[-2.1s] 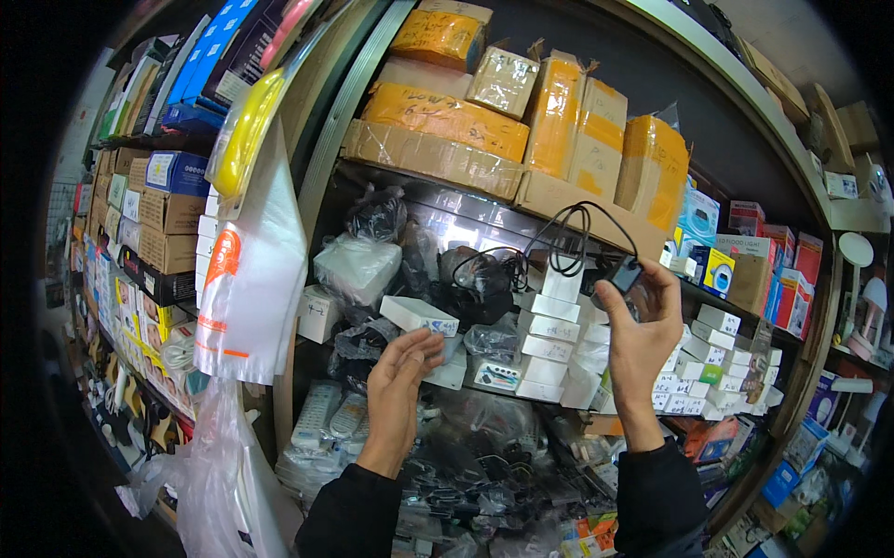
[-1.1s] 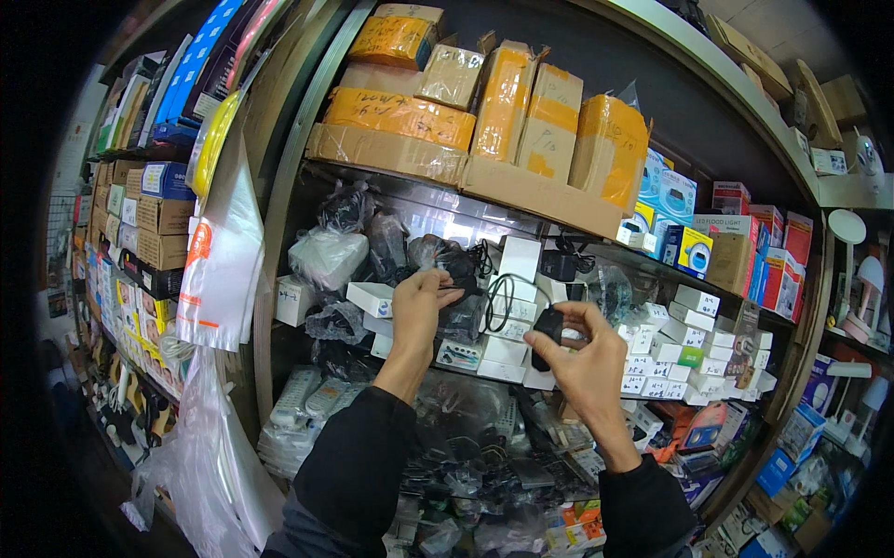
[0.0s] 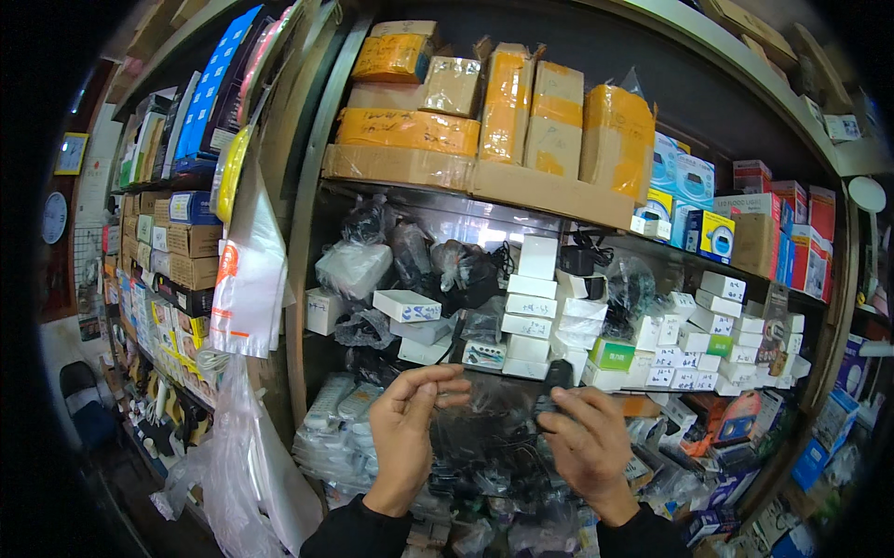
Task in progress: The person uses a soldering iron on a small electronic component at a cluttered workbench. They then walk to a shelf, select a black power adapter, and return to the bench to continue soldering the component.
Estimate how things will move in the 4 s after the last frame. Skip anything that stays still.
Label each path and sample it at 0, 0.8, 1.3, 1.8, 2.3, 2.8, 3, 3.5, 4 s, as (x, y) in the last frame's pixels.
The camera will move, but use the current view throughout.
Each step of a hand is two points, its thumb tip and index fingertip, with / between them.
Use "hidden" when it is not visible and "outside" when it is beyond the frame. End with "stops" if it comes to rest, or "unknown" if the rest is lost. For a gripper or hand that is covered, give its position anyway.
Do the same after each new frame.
small black power adapter with cord: (556, 386) (467, 443) (482, 440) (481, 438) (474, 437) (447, 441) (440, 445) (411, 411) (417, 438)
left hand: (435, 380)/(452, 368) (464, 443)/(464, 391) (483, 443)/(476, 387) (482, 438)/(476, 387) (473, 437)/(471, 390) (459, 452)/(451, 399) (444, 464)/(449, 410) (391, 400)/(414, 380) (403, 410)/(419, 405)
right hand: (544, 431)/(543, 413) (479, 468)/(493, 454) (488, 467)/(504, 452) (486, 465)/(502, 450) (480, 464)/(495, 449) (469, 471)/(475, 454) (487, 410)/(487, 393) (427, 440)/(432, 411) (412, 464)/(426, 409)

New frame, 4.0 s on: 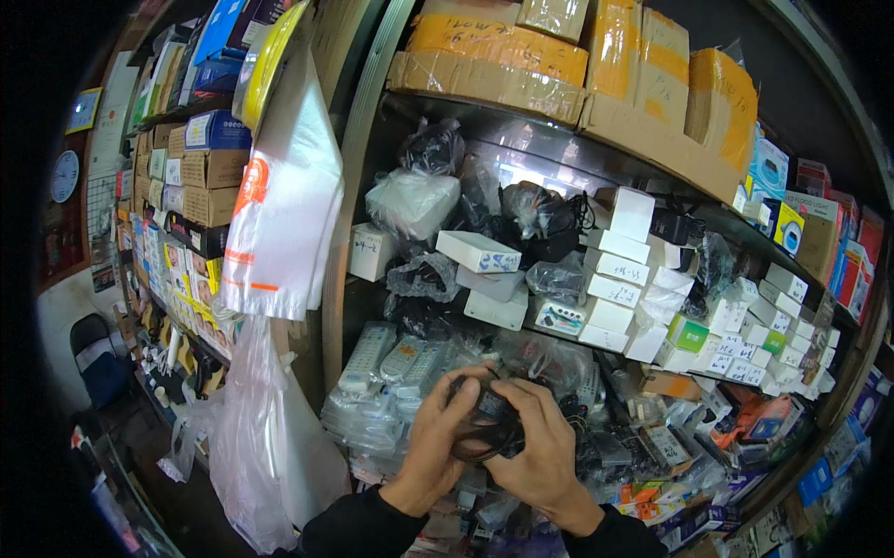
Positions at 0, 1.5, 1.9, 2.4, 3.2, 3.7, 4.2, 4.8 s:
small black power adapter with cord: (482, 414) hidden hidden hidden (464, 438) (430, 429) (373, 449) (407, 435)
large black power adapter with bundled cord: hidden hidden (575, 188) (593, 246) (585, 406) (491, 458) (564, 426) (552, 441)
left hand: (469, 380)/(484, 373) (466, 468)/(482, 424) (462, 467)/(470, 428) (474, 484)/(471, 444) (479, 450)/(483, 434) (447, 434)/(457, 421) (396, 462)/(396, 440) (430, 461)/(448, 427)
right hand: (472, 445)/(500, 382) (539, 269)/(568, 243) (563, 246)/(571, 205) (577, 290)/(593, 208) (558, 454)/(607, 358) (461, 507)/(473, 435) (565, 445)/(567, 398) (574, 442)/(542, 415)

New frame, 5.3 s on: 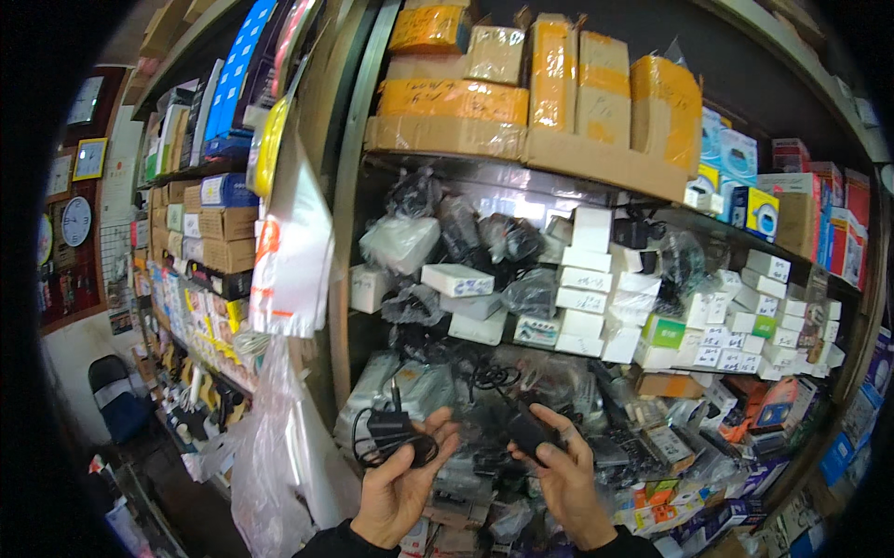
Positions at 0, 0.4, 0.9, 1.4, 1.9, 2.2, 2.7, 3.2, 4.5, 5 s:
small black power adapter with cord: (390, 430) (414, 437) (360, 484) (555, 540) (568, 536) (564, 533) (575, 528) (571, 526) (489, 483) (495, 492)
large black power adapter with bundled cord: (534, 434) (551, 408) (604, 443) (644, 468) (667, 468) (665, 466) (665, 463) (664, 463) (737, 259) (721, 259)
left hand: (411, 445)/(423, 424) (428, 456)/(451, 430) (367, 505)/(402, 480) (566, 552)/(580, 522) (576, 540)/(588, 525) (571, 530)/(579, 522) (577, 540)/(594, 517) (574, 548)/(588, 515) (493, 494)/(502, 487) (496, 501)/(508, 492)
right hand: (540, 442)/(533, 410) (536, 438)/(576, 381) (603, 468)/(609, 408) (670, 479)/(632, 416) (696, 481)/(657, 413) (692, 478)/(655, 412) (690, 474)/(656, 410) (688, 474)/(655, 412) (729, 254)/(751, 257) (708, 263)/(731, 261)

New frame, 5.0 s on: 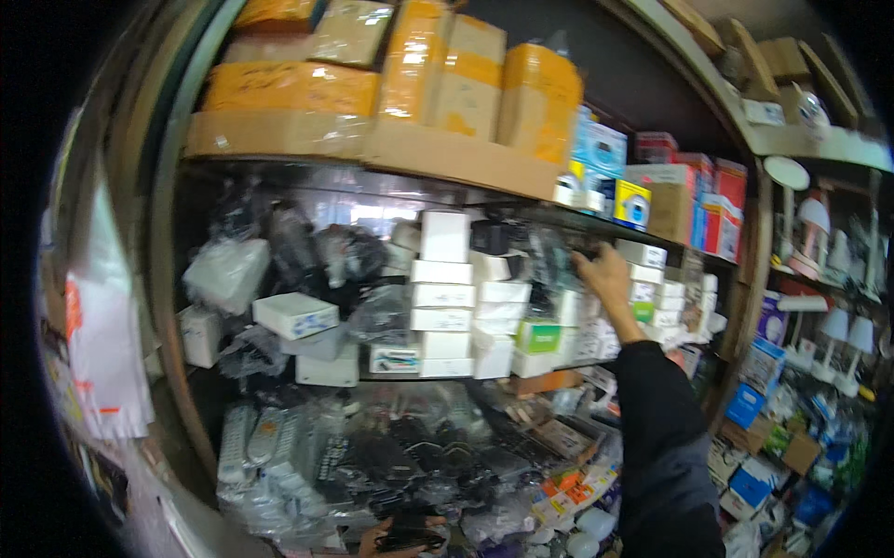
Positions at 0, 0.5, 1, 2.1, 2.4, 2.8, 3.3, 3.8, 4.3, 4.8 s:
small black power adapter with cord: (408, 531) (432, 536) hidden hidden hidden hidden hidden hidden hidden hidden
black adapter in clear plastic bag: (351, 254) (351, 254) (349, 248) (329, 233) hidden hidden hidden hidden hidden hidden
left hand: (414, 541)/(420, 526) (435, 553)/(434, 518) (387, 557)/(417, 535) outside/(411, 540) outside/(410, 540) outside/(410, 537) outside/(403, 537) outside/(407, 531) outside/(412, 539) outside/(413, 540)
right hand: (573, 256)/(596, 251) (562, 267)/(557, 254) (372, 263)/(357, 223) (345, 257)/(349, 235) (391, 280)/(384, 264) (398, 280)/(379, 267) (403, 288)/(381, 265) (402, 288)/(379, 265) (396, 260)/(398, 242) (426, 294)/(415, 279)

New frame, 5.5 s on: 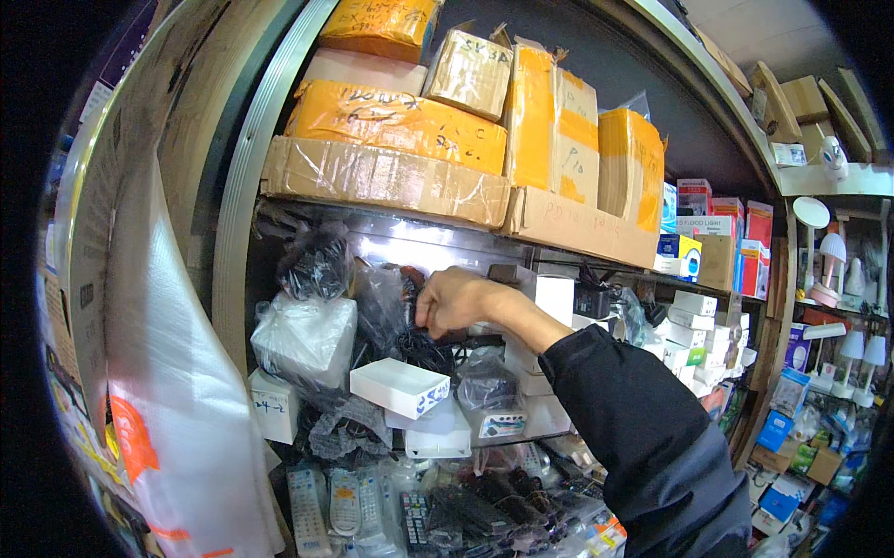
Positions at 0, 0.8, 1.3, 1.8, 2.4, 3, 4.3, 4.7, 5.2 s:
black power adapter with label and tied cord: hidden (445, 299) (451, 282) (500, 310) (529, 374) (573, 407) (573, 394) (502, 303) (465, 293)
right hand: (441, 334)/(432, 319) (463, 302)/(433, 290) (468, 287)/(459, 261) (523, 326)/(518, 291) (548, 400)/(557, 364) (574, 441)/(596, 412) (572, 425)/(597, 399) (504, 334)/(523, 299) (480, 304)/(470, 281)

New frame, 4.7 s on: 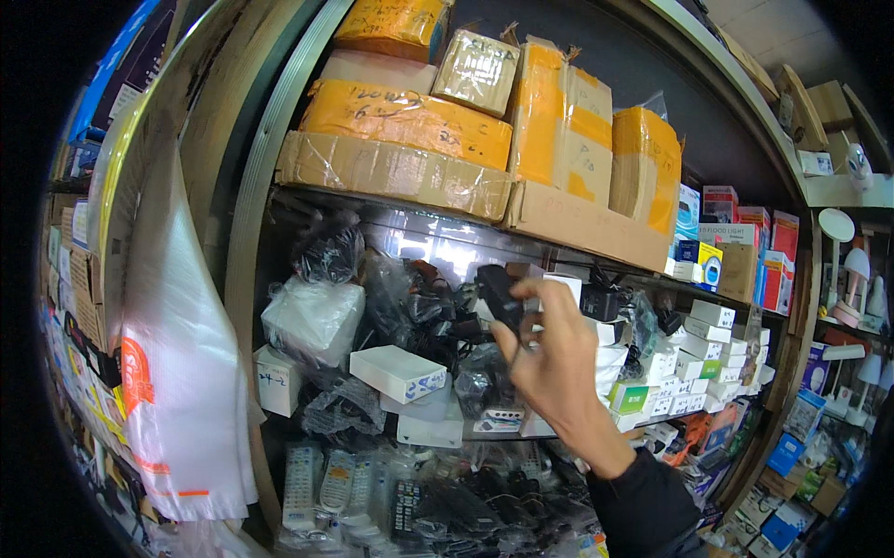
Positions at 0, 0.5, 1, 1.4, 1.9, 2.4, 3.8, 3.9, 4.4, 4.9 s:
black power adapter with label and tied cord: (501, 297) (477, 288) hidden hidden hidden hidden hidden hidden hidden hidden
right hand: (503, 328)/(522, 294) (491, 300)/(482, 276) (484, 293)/(470, 268) (467, 302)/(455, 290) (446, 292)/(453, 278) (445, 281)/(464, 265) (474, 245)/(471, 238) (469, 251)/(467, 239) (466, 269)/(464, 251) (470, 264)/(469, 245)

